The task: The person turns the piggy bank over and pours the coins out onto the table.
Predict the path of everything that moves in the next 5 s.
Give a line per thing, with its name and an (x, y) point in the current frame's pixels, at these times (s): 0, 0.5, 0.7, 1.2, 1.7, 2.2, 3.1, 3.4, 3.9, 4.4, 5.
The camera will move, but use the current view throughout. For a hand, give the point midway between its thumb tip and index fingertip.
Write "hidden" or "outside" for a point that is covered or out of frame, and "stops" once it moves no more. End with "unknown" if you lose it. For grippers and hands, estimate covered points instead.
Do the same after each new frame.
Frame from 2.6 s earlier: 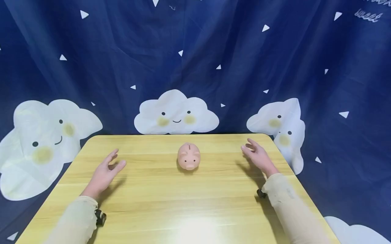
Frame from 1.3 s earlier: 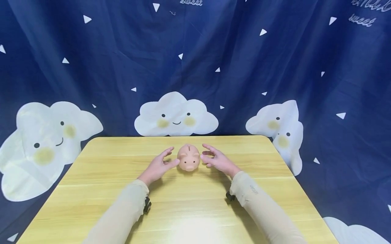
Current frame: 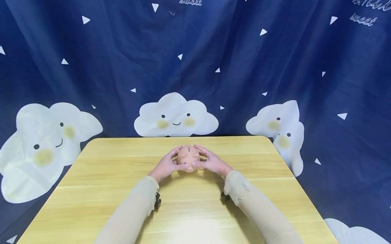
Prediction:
pink piggy bank: (188, 159) (188, 158) (188, 159) (188, 159) (187, 157) (186, 157) (184, 157) (184, 159) (181, 157) stops
right hand: (192, 154) (192, 155) (191, 155) (191, 155) (190, 152) (189, 153) (188, 152) (188, 152) (186, 152) (182, 156) (185, 153)

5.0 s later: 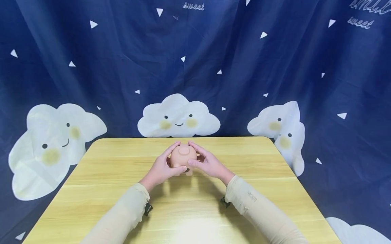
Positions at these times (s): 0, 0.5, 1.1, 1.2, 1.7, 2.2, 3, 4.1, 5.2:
round black piggy bank plug: (186, 170) (182, 170) (185, 164) (184, 163) (181, 161) (181, 158) (183, 155) (184, 151) (187, 158)
left hand: (182, 155) (180, 154) (177, 150) (176, 149) (175, 150) (179, 158) (180, 155) (180, 151) (185, 157)
right hand: (187, 152) (186, 153) (187, 152) (186, 152) (183, 159) (184, 157) (186, 154) (191, 152) (188, 159)

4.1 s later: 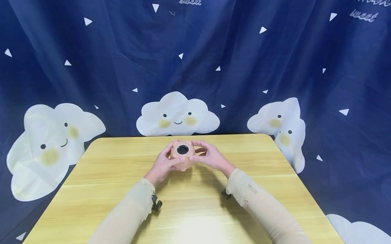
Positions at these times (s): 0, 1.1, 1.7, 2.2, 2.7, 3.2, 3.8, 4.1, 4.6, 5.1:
pink piggy bank: (182, 155) (184, 162) (186, 163) (186, 164) (187, 170) (189, 175) (188, 170) (188, 172) (186, 183) (184, 192)
round black piggy bank plug: (183, 150) (186, 157) (188, 159) (188, 159) (190, 166) (192, 169) (190, 165) (190, 167) (187, 176) (185, 184)
left hand: (179, 150) (184, 156) (186, 158) (186, 159) (188, 164) (190, 168) (189, 164) (188, 165) (185, 174) (181, 185)
right hand: (190, 151) (187, 158) (187, 161) (188, 162) (188, 166) (191, 170) (189, 166) (189, 166) (185, 177) (183, 182)

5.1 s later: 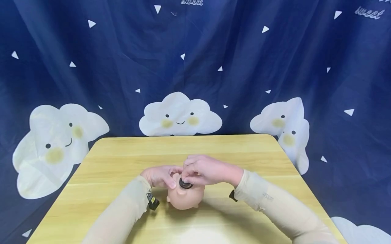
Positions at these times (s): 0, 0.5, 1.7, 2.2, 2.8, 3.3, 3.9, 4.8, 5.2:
pink piggy bank: (185, 192) (181, 187) (177, 158) (178, 159) (179, 160) (179, 160) (179, 160) (181, 160) (182, 159)
round black piggy bank plug: (186, 183) (206, 151) (239, 150) (242, 150) (240, 156) (228, 163) stops
left hand: (183, 184) (180, 178) (174, 152) (175, 153) (176, 155) (176, 155) (175, 155) (178, 154) (178, 153)
right hand: (184, 181) (207, 152) (240, 151) (243, 151) (241, 156) (230, 159) (229, 158) (200, 152) (190, 152)

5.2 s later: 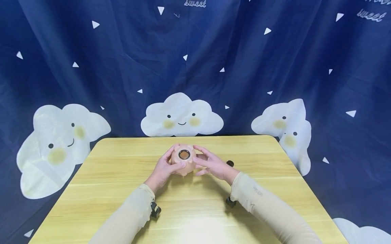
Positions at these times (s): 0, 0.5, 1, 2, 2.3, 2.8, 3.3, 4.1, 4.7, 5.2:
right hand: (193, 153) (194, 153) (196, 154) (195, 157) (194, 156) (192, 156) (194, 153) (192, 154) (190, 157) (188, 160)

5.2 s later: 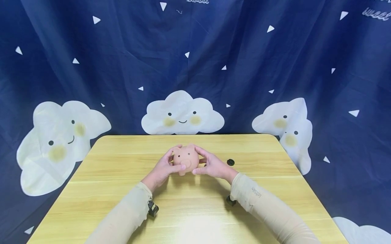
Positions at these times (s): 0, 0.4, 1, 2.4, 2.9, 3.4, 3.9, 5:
pink piggy bank: (186, 159) (187, 160) (189, 160) (192, 163) (190, 164) stops

